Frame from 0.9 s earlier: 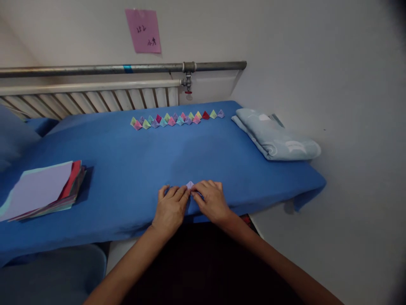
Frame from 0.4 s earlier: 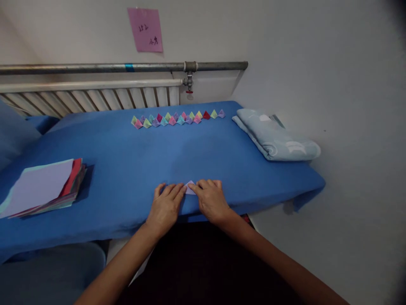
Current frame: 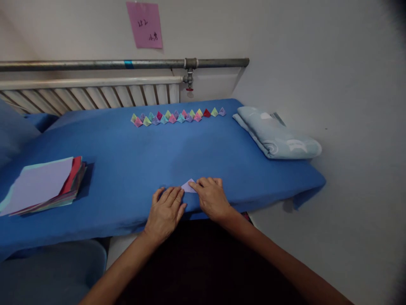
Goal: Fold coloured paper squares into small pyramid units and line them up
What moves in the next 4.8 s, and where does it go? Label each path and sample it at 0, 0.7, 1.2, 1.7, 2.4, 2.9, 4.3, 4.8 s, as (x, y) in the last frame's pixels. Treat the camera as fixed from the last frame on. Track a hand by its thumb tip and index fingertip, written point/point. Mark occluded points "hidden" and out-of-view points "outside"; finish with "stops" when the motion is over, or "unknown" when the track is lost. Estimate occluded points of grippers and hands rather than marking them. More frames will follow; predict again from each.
left hand: (184, 202)/(186, 190) (179, 203)/(181, 192) (191, 200)/(189, 189) (194, 202)/(192, 188) (194, 201)/(192, 189) (191, 192)/(192, 191) (189, 192)/(192, 187) (187, 188)/(192, 186)
right hand: (197, 189)/(188, 182) (198, 188)/(189, 184) (196, 189)/(188, 184) (195, 189)/(188, 184) (204, 203)/(199, 192) (214, 197)/(208, 190) stops

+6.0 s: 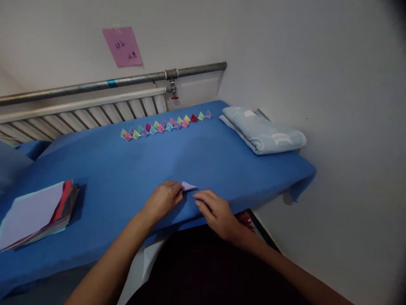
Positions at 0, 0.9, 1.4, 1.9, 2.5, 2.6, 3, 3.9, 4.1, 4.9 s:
small folded lavender paper: (186, 186) (186, 184) (186, 184) (186, 184) (184, 175) (184, 174) (182, 169) (183, 171) stops
left hand: (181, 191)/(182, 193) (182, 189)/(183, 191) (182, 188)/(182, 191) (181, 190)/(184, 192) (177, 180)/(181, 174) (178, 179)/(182, 174) (177, 174)/(180, 170) (177, 176)/(179, 172) (177, 176)/(177, 171) (174, 179)/(179, 179)
right hand: (199, 200)/(190, 195) (193, 194)/(184, 187) (191, 193)/(187, 192) (192, 193)/(186, 193) (185, 183)/(188, 182) (185, 180)/(186, 179) (183, 172)/(182, 175) (183, 171)/(180, 169) (182, 171)/(179, 169) (181, 170)/(178, 173)

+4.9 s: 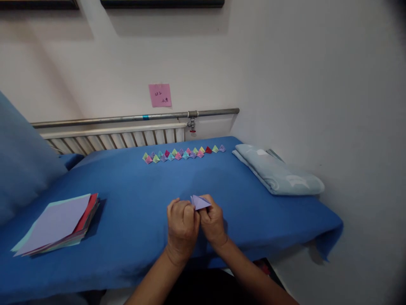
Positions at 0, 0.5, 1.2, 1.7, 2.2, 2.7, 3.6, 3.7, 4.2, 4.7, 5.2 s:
small folded lavender paper: (199, 203) (195, 205) (191, 204) (194, 208) (193, 212) (193, 218) (190, 220) (190, 220) (188, 219) (188, 220) (191, 230)
left hand: (191, 208)/(197, 209) (192, 206)/(192, 204) (187, 205)/(188, 204) (186, 211)/(191, 206) (187, 210)/(184, 210) (191, 213)/(184, 208) (186, 207)/(186, 214) (185, 207)/(185, 215) (184, 206)/(182, 216) (183, 207)/(182, 217) (188, 215)/(185, 224)
right hand: (198, 200)/(194, 202) (197, 204)/(193, 203) (199, 209)/(198, 204) (204, 209)/(196, 206) (204, 213)/(194, 213) (194, 208)/(191, 212) (192, 221)/(196, 230) (192, 223)/(197, 234) (189, 228)/(195, 235) (189, 227)/(193, 237) (190, 220)/(193, 228)

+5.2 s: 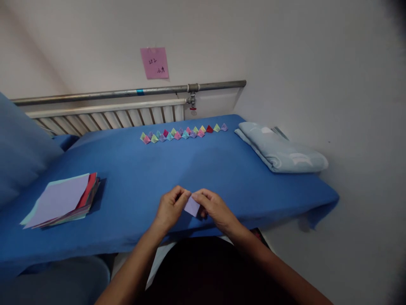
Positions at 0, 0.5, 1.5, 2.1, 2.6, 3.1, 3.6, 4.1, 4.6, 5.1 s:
left hand: (188, 191)/(186, 200) (194, 198)/(190, 207) (190, 204)/(184, 212) (183, 207)/(190, 206) (182, 212)/(190, 208) (185, 212)/(188, 208) (186, 210)/(188, 210) (186, 210)/(188, 209) (185, 207)/(186, 207) (185, 207)/(186, 207)
right hand: (191, 196)/(194, 203) (194, 195)/(197, 203) (191, 199)/(195, 205) (189, 198)/(191, 199) (193, 216)/(187, 208) (193, 215)/(191, 210) (196, 212)/(192, 211) (197, 210)/(195, 210) stops

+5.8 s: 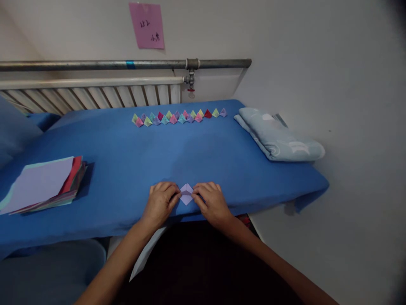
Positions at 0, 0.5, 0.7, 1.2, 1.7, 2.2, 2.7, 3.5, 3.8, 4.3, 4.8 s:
small folded lavender paper: (187, 194) (186, 194) (186, 193) (187, 193) (186, 194) (187, 194) (188, 194) (186, 197) (184, 198) (191, 181) (193, 187)
left hand: (180, 192)/(181, 193) (179, 189)/(179, 192) (179, 188)/(178, 191) (179, 188)/(177, 191) (179, 188)/(176, 190) (179, 188)/(176, 188) (176, 198)/(187, 193) (185, 191)/(190, 189) (181, 194)/(183, 192) (189, 181)/(183, 174) (192, 188)/(191, 180)
right hand: (193, 193)/(192, 196) (194, 191)/(193, 194) (194, 190)/(194, 194) (195, 189)/(195, 194) (195, 188)/(195, 192) (196, 189)/(197, 192) (196, 189)/(197, 192) (199, 190)/(199, 190) (200, 188)/(200, 188) (200, 185)/(200, 180) (194, 192)/(191, 191)

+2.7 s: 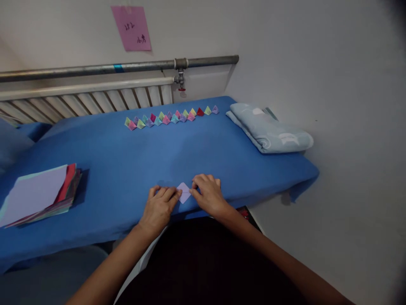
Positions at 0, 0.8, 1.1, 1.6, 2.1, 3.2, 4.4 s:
small folded lavender paper: (183, 192) (182, 196) (180, 197) (185, 180) (187, 186) (187, 194) (188, 197)
left hand: (172, 198)/(182, 191) (181, 190)/(186, 188) (177, 193)/(179, 191) (183, 180)/(177, 174) (186, 187)/(184, 178) (181, 197)/(187, 193) (179, 199)/(187, 198)
right hand: (192, 187)/(193, 190) (194, 188)/(194, 188) (195, 186)/(194, 186) (193, 183)/(194, 178) (188, 190)/(185, 189) (193, 199)/(186, 191) (192, 202)/(187, 195)

